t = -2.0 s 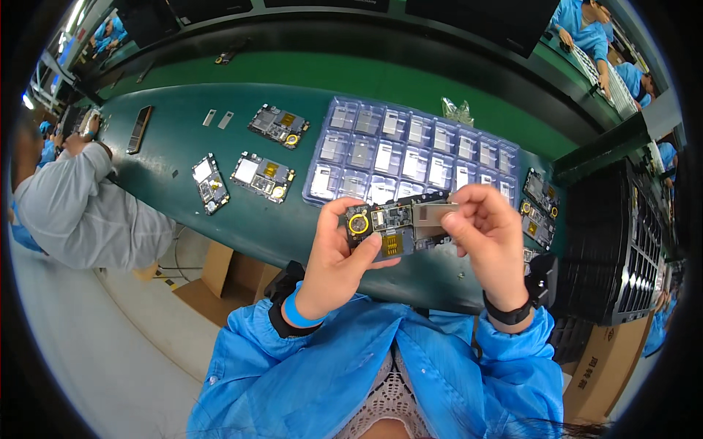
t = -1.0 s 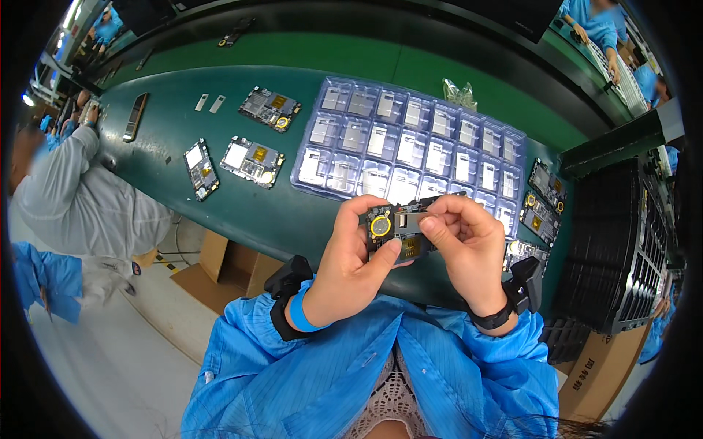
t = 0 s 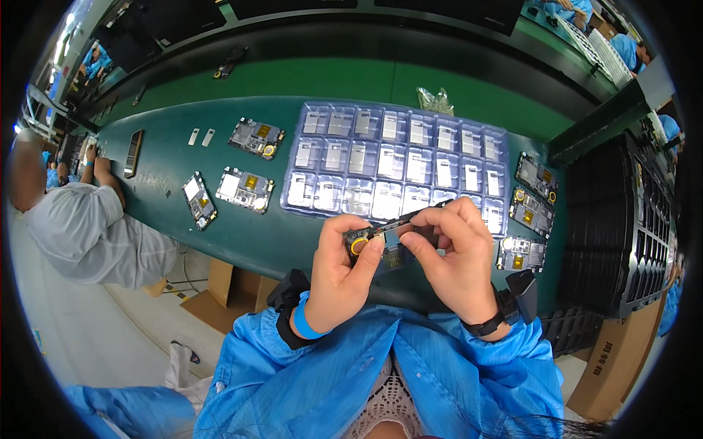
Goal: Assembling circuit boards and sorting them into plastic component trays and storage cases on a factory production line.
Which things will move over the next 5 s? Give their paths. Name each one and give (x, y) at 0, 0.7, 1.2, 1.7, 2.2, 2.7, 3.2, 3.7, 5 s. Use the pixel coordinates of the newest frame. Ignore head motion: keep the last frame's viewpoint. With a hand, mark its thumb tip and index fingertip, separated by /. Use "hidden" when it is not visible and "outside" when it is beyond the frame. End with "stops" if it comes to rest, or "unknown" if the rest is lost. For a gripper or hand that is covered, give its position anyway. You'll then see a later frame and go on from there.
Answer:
circuit board with yellow ring: (398, 234) (394, 235) (403, 238) (444, 237) (617, 238) (629, 246) hidden hidden hidden
circuit board with yellow ring: (227, 66) (227, 66) (227, 66) (227, 66) (227, 66) (227, 66) (227, 66) (227, 66) (185, 201)
small metal shield cover: (397, 235) (394, 237) (397, 240) (441, 236) hidden hidden hidden hidden hidden
left hand: (379, 243)/(366, 224) (381, 244)/(368, 226) (381, 241)/(375, 220) (429, 238)/(425, 219) (433, 227)/(427, 188) (340, 193)/(335, 172) (319, 195)/(306, 188) (308, 195)/(292, 184) (224, 230)/(213, 213)
right hand: (412, 234)/(421, 225) (411, 231)/(423, 226) (414, 232)/(425, 215) (457, 236)/(468, 218) (623, 252)/(631, 244) (631, 267)/(635, 264) (629, 216)/(640, 199) (300, 79)/(303, 71) (285, 176)/(287, 160)

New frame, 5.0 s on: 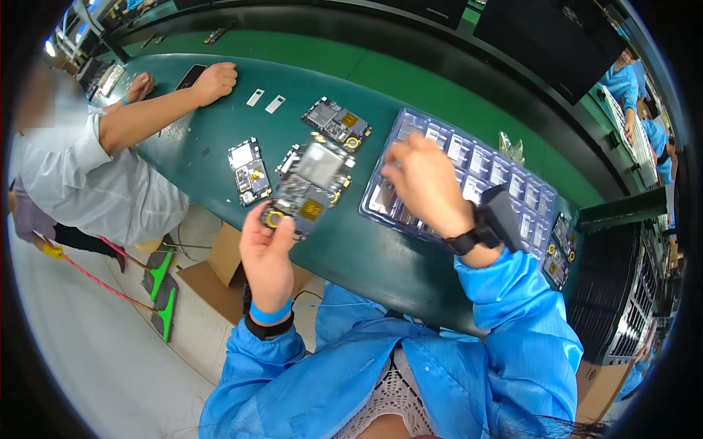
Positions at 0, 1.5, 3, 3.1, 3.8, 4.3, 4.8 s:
circuit board with yellow ring: (309, 187) (466, 271) (481, 263) (482, 263) (482, 272) (479, 275) (488, 278)
left hand: (293, 219)/(279, 195) (467, 275)/(468, 252) (477, 274)/(472, 259) (476, 273)/(471, 259) (477, 277)/(471, 264) (478, 276)/(472, 263) (494, 277)/(495, 257)
right hand: (377, 179)/(385, 163) (502, 276)/(504, 266) (495, 272)/(505, 265) (496, 272)/(506, 265) (502, 272)/(533, 257) (496, 277)/(508, 268) (515, 288)/(523, 277)

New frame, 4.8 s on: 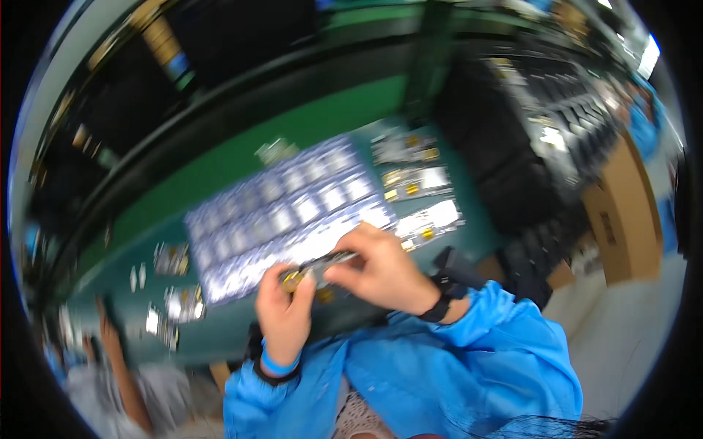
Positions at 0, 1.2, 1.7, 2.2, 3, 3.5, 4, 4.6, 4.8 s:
circuit board with yellow ring: (324, 274) (544, 144) hidden hidden hidden hidden hidden hidden hidden
circuit board with yellow ring: (103, 239) (103, 239) (103, 239) (103, 239) (103, 239) (103, 239) (139, 199) (143, 229) (210, 293)
clear plastic compartment tray: (288, 217) (286, 219) (282, 210) (196, 167) hidden hidden hidden hidden hidden
left hand: (309, 279)/(297, 263) (196, 283)/(192, 275) (189, 273)/(181, 265) (131, 328)/(128, 304) (246, 314)/(239, 307) (255, 319)/(246, 312) (276, 317)/(278, 307) (219, 327)/(216, 313) (203, 342)/(212, 301)
right hand: (333, 271)/(337, 253) (527, 136)/(528, 125) (366, 233)/(364, 228) (256, 204)/(210, 241) unknown

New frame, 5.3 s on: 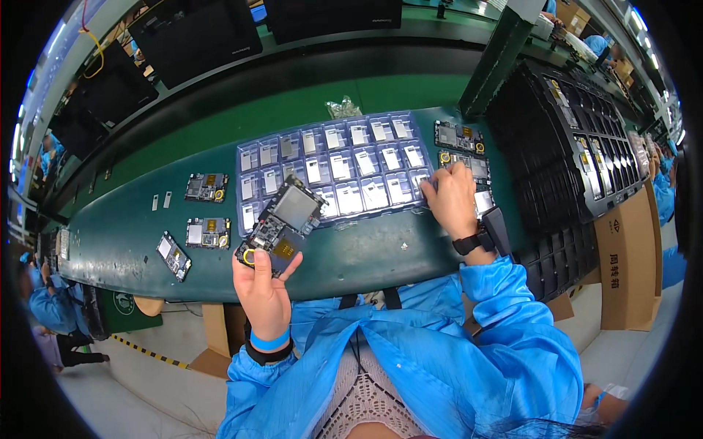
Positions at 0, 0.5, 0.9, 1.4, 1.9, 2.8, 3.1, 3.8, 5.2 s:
circuit board with yellow ring: (281, 225) (349, 217) (367, 213) (371, 219) (373, 220) (372, 207) (374, 208) (380, 222) hidden
left hand: (256, 251)/(257, 236) (321, 227)/(327, 211) (343, 221)/(349, 206) (352, 222)/(355, 206) (356, 226)/(358, 209) (362, 220)/(356, 217) (360, 220)/(355, 217) (364, 223)/(359, 219) (356, 211)/(351, 200)
right hand: (430, 186)/(437, 180) (439, 170)/(440, 169) (389, 207)/(389, 197) (381, 205)/(381, 196) (383, 204)/(383, 198) (380, 208)/(387, 201) (380, 210)/(390, 199) (384, 213)/(397, 200) unknown

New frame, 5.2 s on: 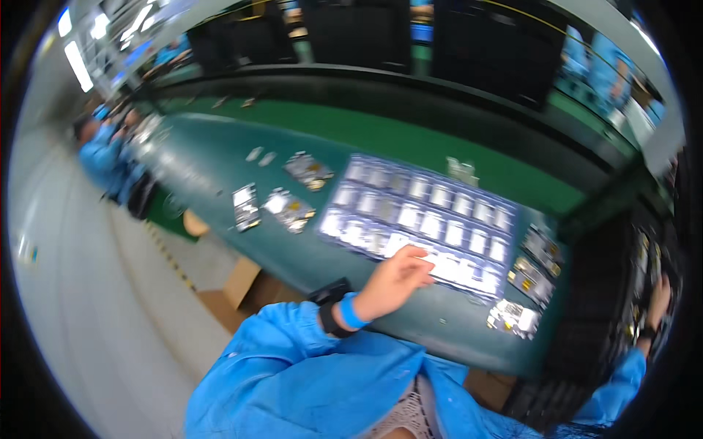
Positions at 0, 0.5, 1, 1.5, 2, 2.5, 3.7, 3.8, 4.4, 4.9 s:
circuit board with yellow ring: (309, 170) (296, 169) (305, 179) (340, 188) (401, 254) (388, 288) (404, 260) (404, 259) (406, 261) (412, 259)
left hand: (419, 268)/(419, 256) (302, 176)/(286, 171) (323, 176)/(292, 164) (314, 190)/(309, 178) (371, 280)/(380, 249) (367, 301)/(382, 281) (393, 287)/(390, 244) (394, 288)/(391, 245) (398, 289)/(398, 249) (399, 284)/(397, 254)

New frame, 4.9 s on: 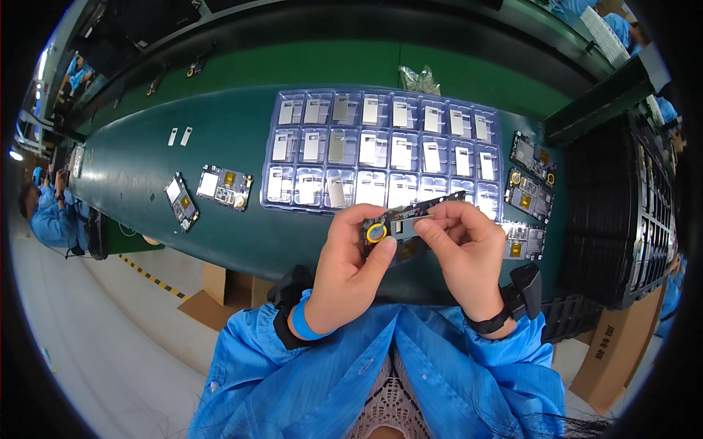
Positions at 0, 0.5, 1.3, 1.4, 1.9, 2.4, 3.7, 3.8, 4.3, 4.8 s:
circuit board with yellow ring: (412, 225) (411, 225) (410, 243) (417, 237) (543, 232) (649, 244) hidden hidden hidden hidden
circuit board with yellow ring: (197, 66) (197, 66) (197, 66) (197, 66) hidden hidden (266, 39) (267, 51) (269, 46) (365, 166)
left hand: (393, 247)/(380, 208) (389, 236)/(375, 219) (389, 239)/(376, 215) (399, 236)/(389, 210) (432, 229)/(426, 186) (390, 207)/(391, 182) (313, 189)/(307, 178) (308, 185)/(300, 174) (302, 193)/(297, 188) (318, 183)/(291, 131)
right hand: (422, 222)/(431, 217) (418, 231)/(433, 226) (422, 233)/(438, 219) (428, 229)/(441, 214) (562, 236)/(572, 221) (653, 249)/(653, 252) (267, 37)/(271, 19) (260, 49)/(265, 22) (269, 24)/(274, 15) (423, 127)/(423, 125)

